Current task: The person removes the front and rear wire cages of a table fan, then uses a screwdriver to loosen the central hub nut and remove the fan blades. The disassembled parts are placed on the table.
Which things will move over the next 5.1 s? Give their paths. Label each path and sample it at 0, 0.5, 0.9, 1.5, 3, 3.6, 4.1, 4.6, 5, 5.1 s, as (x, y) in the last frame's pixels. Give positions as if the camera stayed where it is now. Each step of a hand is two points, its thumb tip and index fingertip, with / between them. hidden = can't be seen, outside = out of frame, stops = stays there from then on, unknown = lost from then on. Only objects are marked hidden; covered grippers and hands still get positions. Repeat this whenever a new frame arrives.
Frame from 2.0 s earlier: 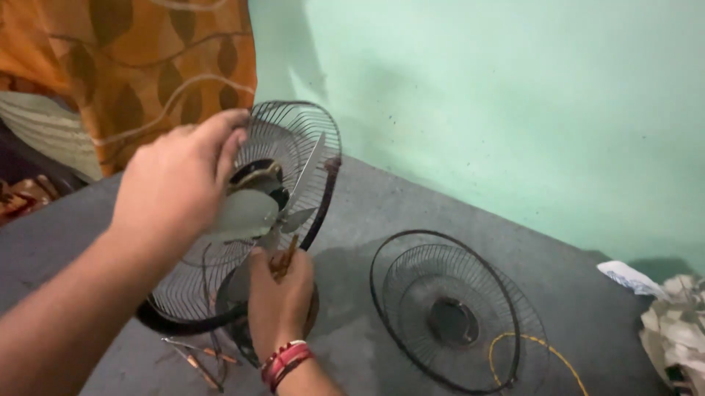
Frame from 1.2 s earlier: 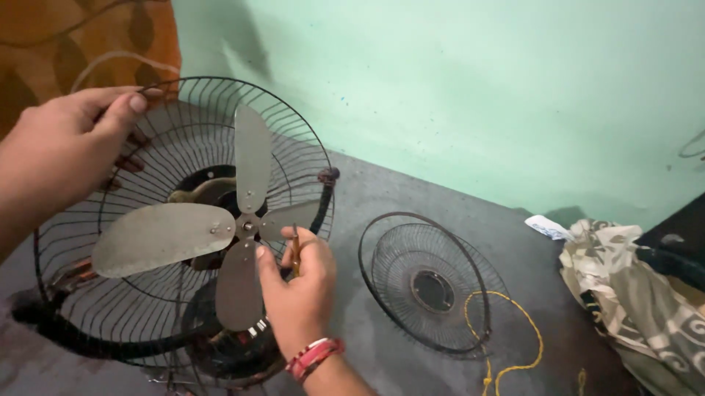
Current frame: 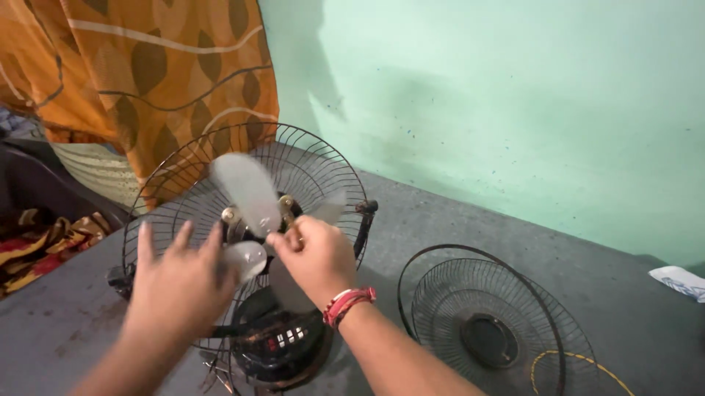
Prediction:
black table fan: (256, 240) (240, 241) (236, 244) (252, 250) (270, 275) (268, 272) (286, 272) (284, 282) (302, 265) (305, 254)
yellow-handled screwdriver: (293, 232) (350, 175) (280, 215) (328, 209) (345, 188) (308, 136) (281, 133) (278, 137) (299, 117) (302, 108)
left hand: (232, 272)/(213, 228) (297, 277)/(278, 286) (202, 140)/(167, 115) (224, 178)/(186, 177) (277, 172)/(256, 171) (248, 207)/(251, 197) (246, 237)/(243, 242) (265, 323)/(230, 268) (322, 297)/(260, 267) (320, 281)/(263, 265)
right hand: (271, 239)/(298, 249) (320, 177)/(340, 202) (235, 232)/(267, 231) (291, 210)/(310, 224) (301, 180)/(318, 203) (274, 184)/(299, 167) (266, 181)/(286, 171) (268, 197)/(286, 172) (314, 172)/(325, 135) (326, 167)/(317, 136)

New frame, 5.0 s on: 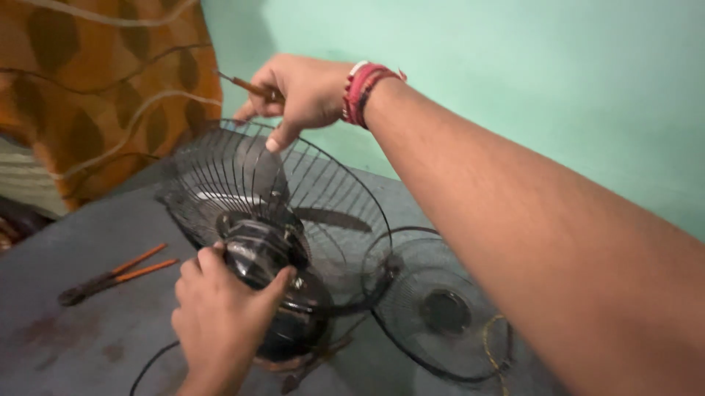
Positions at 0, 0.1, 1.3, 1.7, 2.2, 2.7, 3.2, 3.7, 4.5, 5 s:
black table fan: (264, 244) (266, 234) (261, 197) (275, 217) (270, 211) (269, 210) (274, 216) (248, 221) (230, 227) (238, 228)
yellow-handled screwdriver: (253, 88) (255, 79) (318, 182) (320, 146) (312, 248) (322, 233) (332, 216) (305, 199) (285, 207) (287, 196)
left hand: (287, 275)/(216, 252) (283, 261)/(218, 251) unknown
right hand: (271, 147)/(282, 108) (283, 142)/(273, 109) (282, 177)/(324, 187) (290, 161)/(323, 162) (312, 245)/(308, 259) (290, 243)/(315, 223) (287, 228)/(318, 205) (263, 214)/(295, 185) (246, 226)/(266, 195) (284, 208)/(284, 189)

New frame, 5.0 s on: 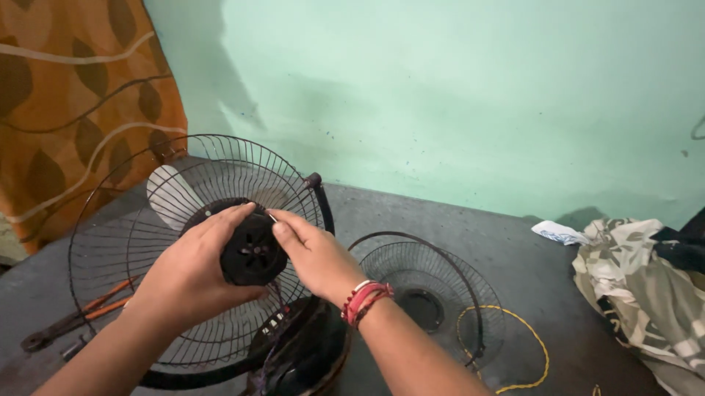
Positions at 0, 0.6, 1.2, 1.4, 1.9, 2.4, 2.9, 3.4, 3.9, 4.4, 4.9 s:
black table fan: (231, 255) (241, 251) (242, 251) (242, 250) (244, 242) (239, 242) (239, 241) (241, 245) (236, 238) (239, 243) (243, 242)
yellow-handled screwdriver: (275, 220) (285, 247) (303, 272) (301, 265) (299, 261) (285, 270) (283, 265) (299, 253) (297, 246) stops
left hand: (260, 295)/(248, 206) (255, 234)/(251, 201) (258, 232)/(262, 199) (257, 232)/(263, 200) (243, 223)/(259, 193) (225, 220)/(246, 191) (245, 225)/(256, 195) (243, 223)/(261, 202) (245, 222)/(259, 201) (257, 226)/(265, 204) (262, 226)/(270, 200)
right hand: (273, 232)/(271, 213) (284, 246)/(271, 239) (281, 244)/(267, 238) (281, 243)/(267, 236) (282, 241)/(267, 229) (270, 244)/(258, 238) (265, 240)/(254, 230) (277, 240)/(265, 240) (278, 235)/(262, 236) (280, 237)/(261, 235) (284, 238)/(260, 232)

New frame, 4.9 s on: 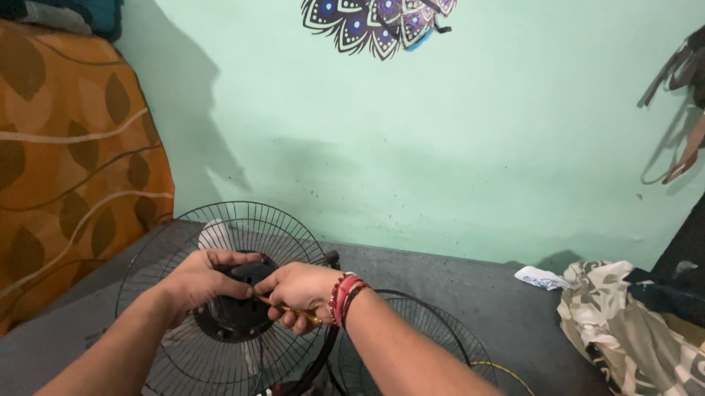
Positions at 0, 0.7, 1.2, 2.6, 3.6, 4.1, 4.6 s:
black table fan: (233, 308) (236, 312) (238, 314) (250, 311) (273, 317) (268, 321) (262, 308)
yellow-handled screwdriver: (289, 309) (288, 312) (291, 298) (314, 310) (333, 312) (350, 312) (334, 348)
left hand: (252, 291)/(260, 263) (255, 294)/(263, 264) (260, 292)/(269, 260) (275, 321)/(284, 266) (287, 333)/(300, 269) (298, 347)/(304, 279) (292, 320)/(292, 282)
right hand: (274, 301)/(251, 297) (275, 303)/(266, 299) (285, 291)/(280, 303) (299, 299)/(298, 311) (314, 301)/(319, 317) (318, 301)/(329, 311) (310, 325)/(303, 325)

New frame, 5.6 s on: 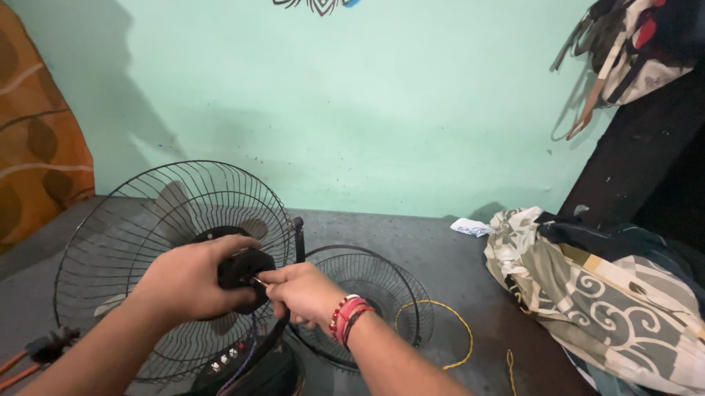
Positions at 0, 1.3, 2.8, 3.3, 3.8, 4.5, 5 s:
black table fan: (220, 280) outside outside outside outside stops
yellow-handled screwdriver: (264, 285) hidden hidden (77, 395) (78, 395) (71, 395) hidden
left hand: (246, 298)/(252, 246) outside/(21, 395) outside outside outside outside outside
right hand: (270, 290)/(256, 279) outside (78, 390)/(79, 386) (88, 385)/(81, 388) (83, 386)/(83, 385) (80, 385)/(80, 374) outside/(62, 374)

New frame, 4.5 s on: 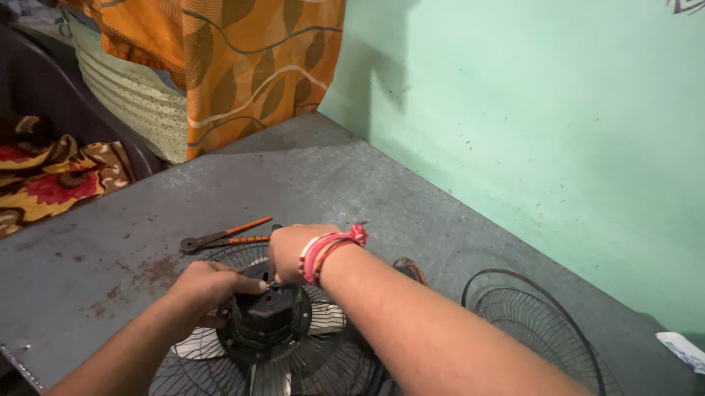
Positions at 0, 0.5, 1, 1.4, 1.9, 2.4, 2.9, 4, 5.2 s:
left hand: (259, 287)/(249, 294) (262, 289)/(257, 289) (263, 288)/(255, 292) (262, 289)/(256, 295) (260, 289)/(249, 296) (266, 294)/(253, 298) (255, 288)/(241, 292) (258, 289)/(242, 295) (261, 299)/(263, 290)
right hand: (284, 280)/(283, 268) (268, 282)/(276, 263) (274, 275)/(286, 268) (283, 274)/(276, 258) (281, 273)/(294, 261) (282, 272)/(294, 263) (273, 279)/(289, 263) (279, 279)/(286, 267) (266, 282)/(281, 270)

